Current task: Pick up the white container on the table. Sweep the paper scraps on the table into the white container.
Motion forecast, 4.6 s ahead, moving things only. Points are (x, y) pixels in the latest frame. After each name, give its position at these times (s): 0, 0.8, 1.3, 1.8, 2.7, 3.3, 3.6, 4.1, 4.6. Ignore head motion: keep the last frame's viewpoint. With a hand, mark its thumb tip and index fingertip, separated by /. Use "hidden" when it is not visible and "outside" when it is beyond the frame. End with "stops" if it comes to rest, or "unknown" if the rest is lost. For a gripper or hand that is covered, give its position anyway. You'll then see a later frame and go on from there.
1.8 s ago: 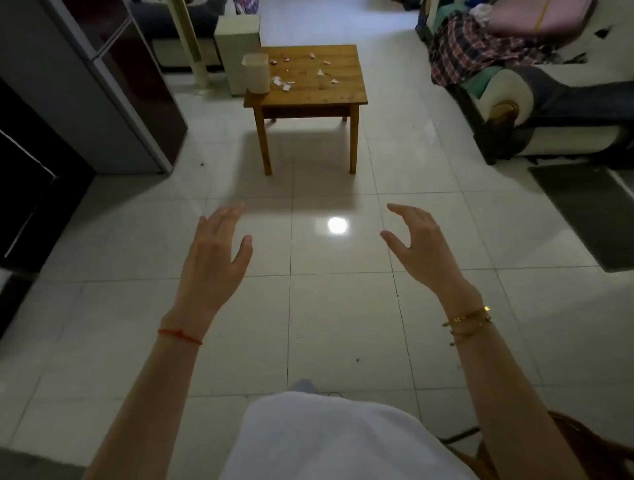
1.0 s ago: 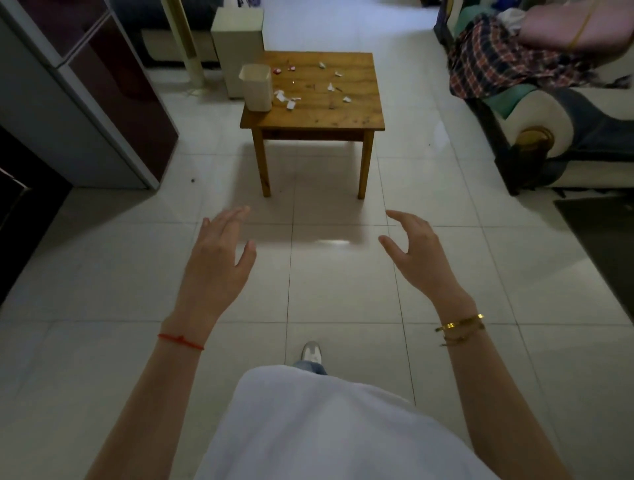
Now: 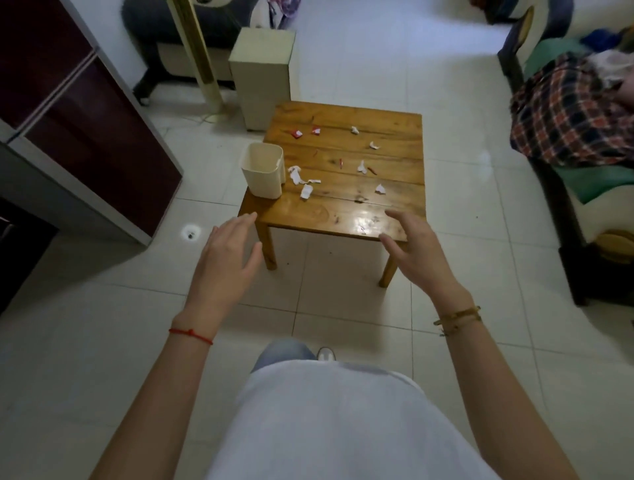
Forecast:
white plastic container: (263, 169) (263, 169) (262, 169) (269, 177) (307, 252) (309, 255) (313, 258) (314, 251) (316, 251)
flat oblong white paper scrap: (306, 192) (306, 192) (306, 192) (306, 192) (306, 192) (306, 200) (308, 234) hidden hidden
long torn white paper scrap: (296, 178) (296, 178) (296, 178) (296, 178) (296, 178) (296, 178) (296, 178) (296, 178) (297, 206)
left hand: (259, 243)/(254, 213) (248, 147)/(234, 144) (261, 162)/(247, 173) (265, 176)/(252, 174) (297, 254)/(287, 250) (300, 256)/(298, 260) (305, 254)/(303, 253) (301, 245)/(300, 246) (302, 244)/(301, 245)
right hand: (382, 235)/(388, 213) (318, 129)/(321, 121) (307, 145)/(309, 140) (314, 157)/(315, 153) (309, 185)/(307, 176) (310, 208)/(304, 199) (317, 239)/(307, 236) (307, 186)/(304, 177) (309, 210)/(301, 203)

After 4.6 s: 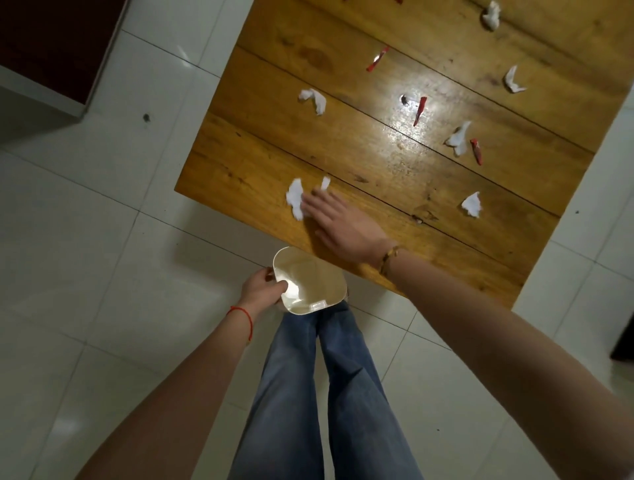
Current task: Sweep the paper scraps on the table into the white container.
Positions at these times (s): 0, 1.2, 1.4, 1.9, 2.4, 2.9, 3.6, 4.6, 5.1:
white plastic container: (310, 281) (382, 334) (430, 342) (572, 345) (595, 344) (539, 313) (547, 317) outside (613, 212)
left hand: (284, 288)/(286, 277) (342, 350)/(338, 315) (393, 358)/(376, 314) (550, 375)/(527, 344) (587, 373)/(567, 354) (539, 342)/(518, 326) (553, 345)/(528, 329) outside (621, 236)/(595, 230)
right hand: (316, 229)/(305, 202) (450, 321)/(461, 285) (511, 307)/(516, 270) outside/(624, 227) (587, 246)/(563, 219) (507, 239)/(484, 219) (605, 324)/(579, 303) outside (561, 102)/(534, 77)

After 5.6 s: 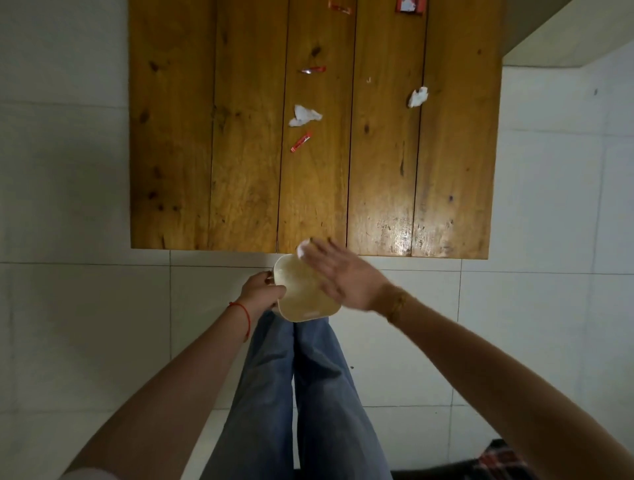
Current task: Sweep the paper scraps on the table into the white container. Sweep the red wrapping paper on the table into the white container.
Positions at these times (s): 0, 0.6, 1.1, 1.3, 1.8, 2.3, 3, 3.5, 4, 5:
white plastic container: (305, 289) (298, 288) (293, 295) (305, 303) (466, 318) outside outside outside outside (525, 52)
crumpled forked white paper scrap: (304, 116) (298, 115) (289, 278) hidden hidden hidden hidden hidden hidden hidden
square red wrapper: (411, 6) (411, 6) (411, 6) (411, 6) (411, 6) (411, 6) (411, 6) (411, 6) (411, 6) (456, 43)
red wrapper strip: (300, 142) (300, 142) (297, 255) (295, 308) (416, 300) (626, 307) outside outside outside (512, 76)
left hand: (281, 294)/(287, 283) (274, 288)/(267, 272) (273, 298)/(275, 284) (283, 309)/(287, 297) (426, 317)/(420, 283) outside outside outside outside (536, 72)/(517, 85)
right hand: (319, 281)/(304, 251) (303, 142)/(302, 109) (305, 300)/(296, 270) (324, 318)/(324, 285) (555, 379)/(568, 341) outside outside outside outside (507, 19)/(474, 30)

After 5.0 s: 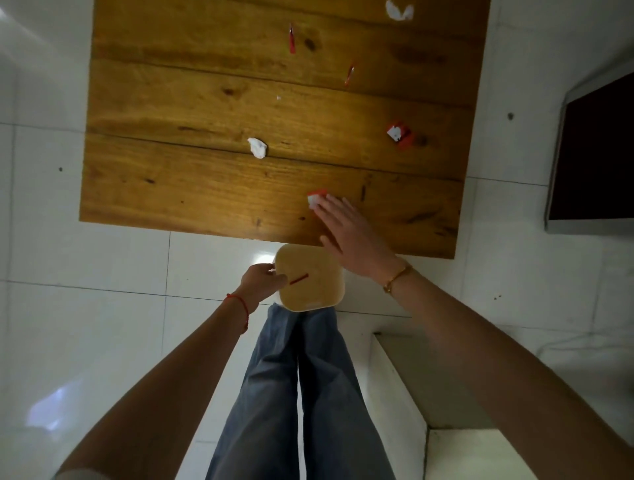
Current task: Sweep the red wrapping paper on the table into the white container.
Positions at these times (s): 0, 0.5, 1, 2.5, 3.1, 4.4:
white plastic container: (309, 278) (301, 276) (296, 283) (348, 305) (493, 320) outside
small white paper wad: (258, 147) (258, 147) (271, 238) hidden hidden hidden
square red wrapper: (317, 199) (302, 281) (299, 287) (343, 312) (458, 322) outside
crumpled square red wrapper: (399, 134) (399, 134) (399, 134) (340, 278) (449, 261) outside
red wrapper strip: (298, 279) (288, 278) (284, 283) (331, 307) (463, 319) outside
left hand: (282, 282)/(281, 275) (272, 281)/(273, 277) (272, 286)/(273, 281) (322, 303)/(318, 300) (453, 311)/(449, 302) outside
right hand: (322, 234)/(315, 202) (280, 184)/(274, 152) (290, 267)/(272, 241) (378, 307)/(386, 278) (583, 354)/(604, 319) outside

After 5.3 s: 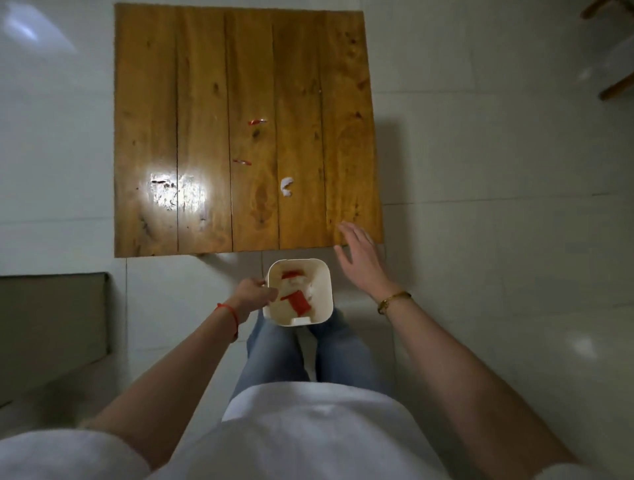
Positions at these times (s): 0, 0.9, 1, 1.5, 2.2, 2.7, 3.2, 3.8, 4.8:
white plastic container: (298, 292) (289, 276) (289, 275) (286, 274) (286, 273) (283, 274) (283, 279) (286, 274) (300, 214)
curled white paper scrap: (286, 186) (283, 200) (280, 220) hidden hidden hidden hidden hidden hidden
square red wrapper: (299, 303) (289, 281) (289, 280) (284, 277) (282, 275) (280, 277) (287, 284) (290, 281) (305, 225)
crumpled square red wrapper: (292, 274) (279, 262) (279, 260) (274, 259) (274, 257) (268, 259) (272, 265) (273, 261) (291, 196)
red wrapper strip: (286, 297) (278, 280) (278, 278) (276, 276) (272, 273) (270, 275) (276, 282) (277, 279) (290, 221)
red and silver wrapper strip: (258, 122) (258, 122) (258, 122) (258, 122) (250, 130) (252, 243) (274, 276) (275, 272) (288, 211)
left hand: (272, 298)/(273, 295) (271, 283)/(270, 280) (269, 282)/(269, 279) (267, 279)/(264, 274) (266, 277)/(266, 273) (263, 277)/(259, 272) (265, 288)/(267, 285) (266, 286)/(268, 283) (271, 217)/(270, 213)
right hand: (337, 245)/(339, 224) (286, 223)/(278, 204) (286, 242)/(277, 224) (279, 225)/(273, 207) (248, 145)/(248, 124) (264, 254)/(251, 236) (285, 271)/(278, 255) (290, 242)/(286, 224) (331, 199)/(325, 214)

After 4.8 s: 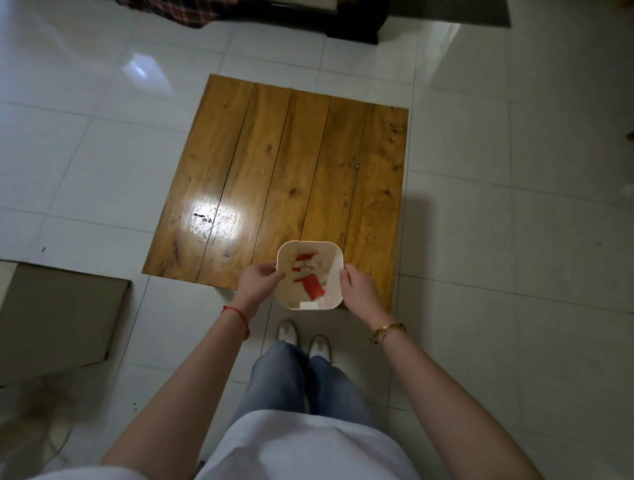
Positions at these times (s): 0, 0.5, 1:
white plastic container: (310, 275) (282, 207) (269, 194)
square red wrapper: (312, 287) (286, 217) (278, 200)
crumpled square red wrapper: (305, 257) (278, 191) (270, 179)
red wrapper strip: (299, 280) (274, 211) (267, 194)
red and silver wrapper strip: (300, 269) (272, 196) (263, 179)
left hand: (283, 273)/(283, 268) (259, 201)/(263, 200) (248, 187)/(252, 188)
right hand: (340, 268)/(332, 280) (309, 200)/(302, 208) (293, 186)/(295, 187)

